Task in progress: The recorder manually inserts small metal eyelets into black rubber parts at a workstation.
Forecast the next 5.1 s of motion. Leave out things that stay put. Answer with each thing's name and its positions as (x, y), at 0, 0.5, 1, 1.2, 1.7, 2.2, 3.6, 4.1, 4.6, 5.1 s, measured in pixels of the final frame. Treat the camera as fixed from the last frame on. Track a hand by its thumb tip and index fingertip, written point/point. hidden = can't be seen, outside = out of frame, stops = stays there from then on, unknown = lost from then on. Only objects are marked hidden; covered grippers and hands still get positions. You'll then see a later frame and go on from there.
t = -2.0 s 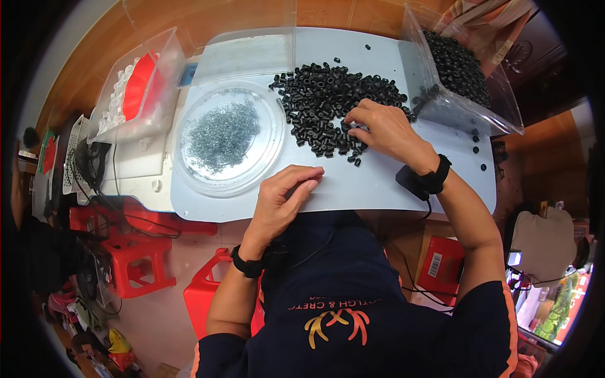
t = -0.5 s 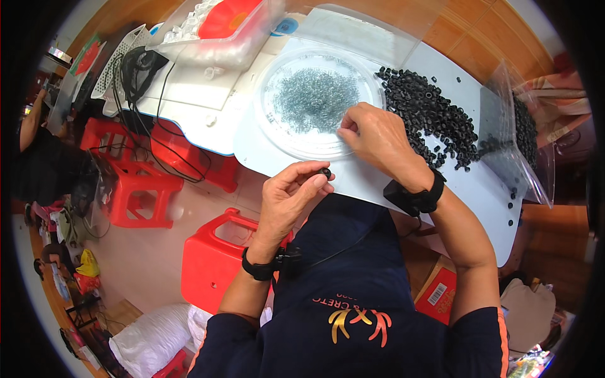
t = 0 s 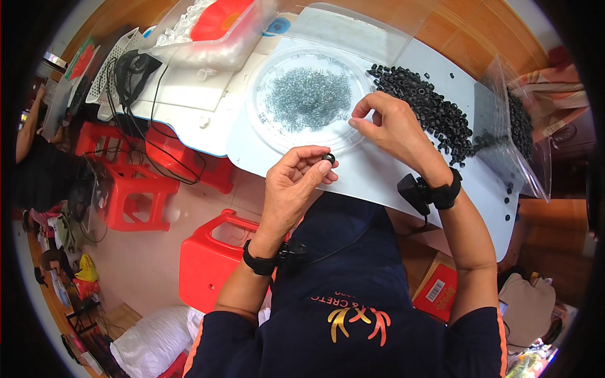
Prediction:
black rubber cap: (329, 159) (330, 159) (334, 157) (334, 152) (333, 154) (332, 155) hidden (388, 160) (381, 160) (386, 157)
right hand: (361, 124)/(362, 116) (371, 114)/(372, 111) (364, 113)/(361, 109) (369, 111)/(364, 105) (366, 120)/(371, 117) (348, 120)/(353, 117) (403, 164)/(394, 146) (453, 159)/(449, 148) (438, 151)/(437, 146) (430, 142)/(430, 136)

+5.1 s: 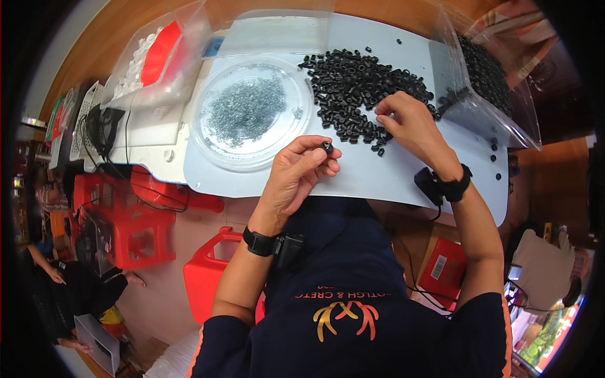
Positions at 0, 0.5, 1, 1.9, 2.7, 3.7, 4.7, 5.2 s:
black rubber cap: (326, 147) (337, 150) (341, 151) (349, 154) (370, 172) (345, 154) (326, 158) (321, 161)
left hand: (318, 153)/(326, 141) (331, 157)/(338, 141) unknown
right hand: (381, 118)/(380, 111) (363, 143)/(356, 133) (363, 147)/(357, 140) (362, 151)/(360, 139) (387, 167)/(362, 172) (358, 151)/(347, 156) (334, 168)/(334, 165) (328, 168)/(336, 164)

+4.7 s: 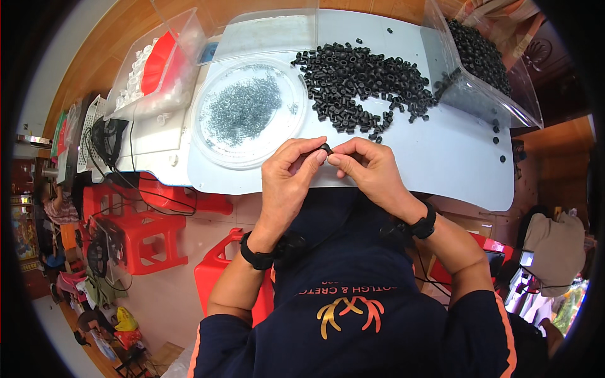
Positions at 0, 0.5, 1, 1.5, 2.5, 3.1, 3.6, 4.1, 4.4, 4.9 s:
black rubber cap: (324, 149) (320, 153) (327, 156) hidden hidden (335, 130) (349, 130) (351, 128) (351, 131) (355, 132)
left hand: (322, 156)/(323, 140) (319, 157)/(320, 145) (322, 160)/(324, 151) (321, 164)/(330, 155) (320, 166)/(331, 158) (325, 135)/(331, 123) (333, 131)/(345, 124) (340, 132)/(346, 120) (345, 138)/(349, 123) (339, 133)/(352, 125)
right hand: (333, 159)/(333, 157) (328, 160)/(335, 155) (331, 164)/(336, 156) (336, 163)/(333, 146) (335, 160)/(337, 153) (348, 133)/(341, 125) (365, 124)/(354, 120) (360, 127)/(362, 127) (353, 128)/(360, 130) (359, 125)/(365, 132)

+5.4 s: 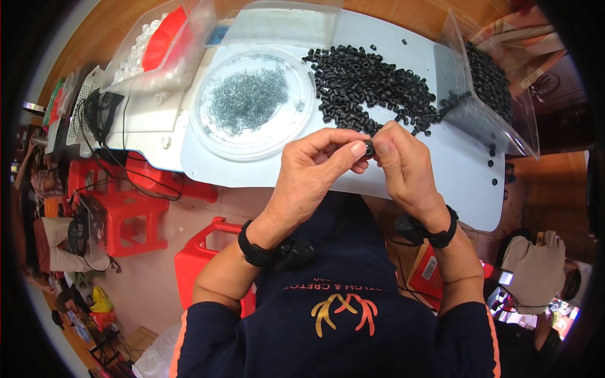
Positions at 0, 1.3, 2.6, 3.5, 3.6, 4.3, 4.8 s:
black rubber cap: hidden hidden hidden (308, 169) (305, 168) (273, 172) (287, 165)
left hand: (360, 148)/(367, 139) (324, 153)/(333, 147) (324, 157)/(333, 152) (306, 178)/(309, 157) (302, 179)/(305, 157) (271, 180)/(273, 163) (284, 174)/(285, 157)
right hand: (377, 139)/(377, 148) (491, 78)/(492, 67) (371, 135)/(373, 126) (316, 169)/(316, 165) (312, 170)/(312, 165) (316, 82)/(320, 81) (300, 93)/(303, 89)

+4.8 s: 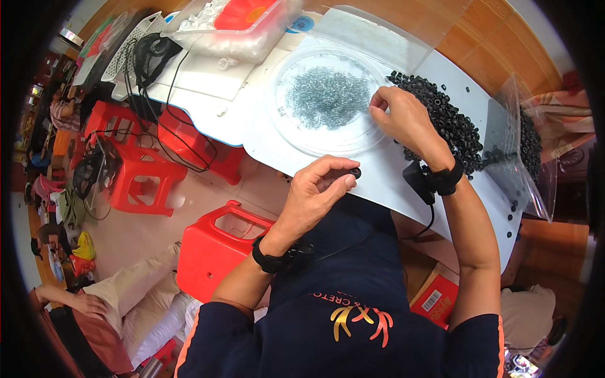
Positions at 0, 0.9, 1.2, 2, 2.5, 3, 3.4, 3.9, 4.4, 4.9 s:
black rubber cap: (354, 173) (367, 145) (357, 125) (364, 107) (390, 132) (398, 163) (402, 186) (405, 185) (425, 190) (420, 182)
small metal eyelet: hidden (380, 115) (381, 118) (392, 104) (394, 126) (400, 161) (402, 185) (406, 184) (427, 189) (422, 181)
left hand: (350, 180)/(355, 165) (367, 151)/(366, 136) (360, 132)/(357, 117) (367, 113)/(363, 98) (388, 135)/(389, 122) (382, 161)/(385, 151) (398, 185)/(402, 180) (401, 186)/(405, 178) (422, 193)/(427, 180) (417, 185)/(422, 172)
right hand: (376, 109)/(378, 106) (388, 112)/(379, 105) (390, 115)/(380, 109) (397, 111)/(392, 106) (403, 132)/(400, 125) (396, 183)/(401, 160) (440, 183)/(441, 180) (429, 187)/(432, 182) (439, 184)/(432, 174) (443, 176)/(434, 167)

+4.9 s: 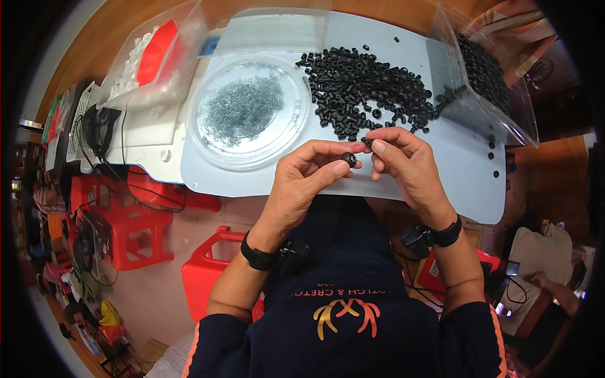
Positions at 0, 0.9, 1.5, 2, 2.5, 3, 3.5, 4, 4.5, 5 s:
black rubber cap: (349, 160) (348, 154) (363, 169) (364, 164) hidden hidden hidden hidden hidden hidden
small black rubber insert: (368, 143) (354, 152) hidden hidden hidden hidden hidden hidden hidden hidden
black rubber cap: hidden hidden hidden hidden hidden hidden hidden (349, 137) (296, 170) (281, 167)
left hand: (344, 165)/(349, 148) (346, 159)/(350, 144) (360, 181)/(369, 156) (362, 173)/(371, 152) (326, 163)/(332, 144) (325, 162)/(333, 149) (328, 158)/(334, 147) (327, 161)/(333, 143) (295, 176)/(292, 160) (281, 175)/(279, 156)
right hand: (378, 143)/(367, 136) (363, 155)/(359, 148) (378, 165)/(359, 172) (374, 159)/(359, 167) (524, 69)/(529, 54) (389, 118)/(385, 110) (380, 117)/(377, 111) (356, 139)/(349, 115) (306, 170)/(297, 141) (314, 91)/(315, 86)

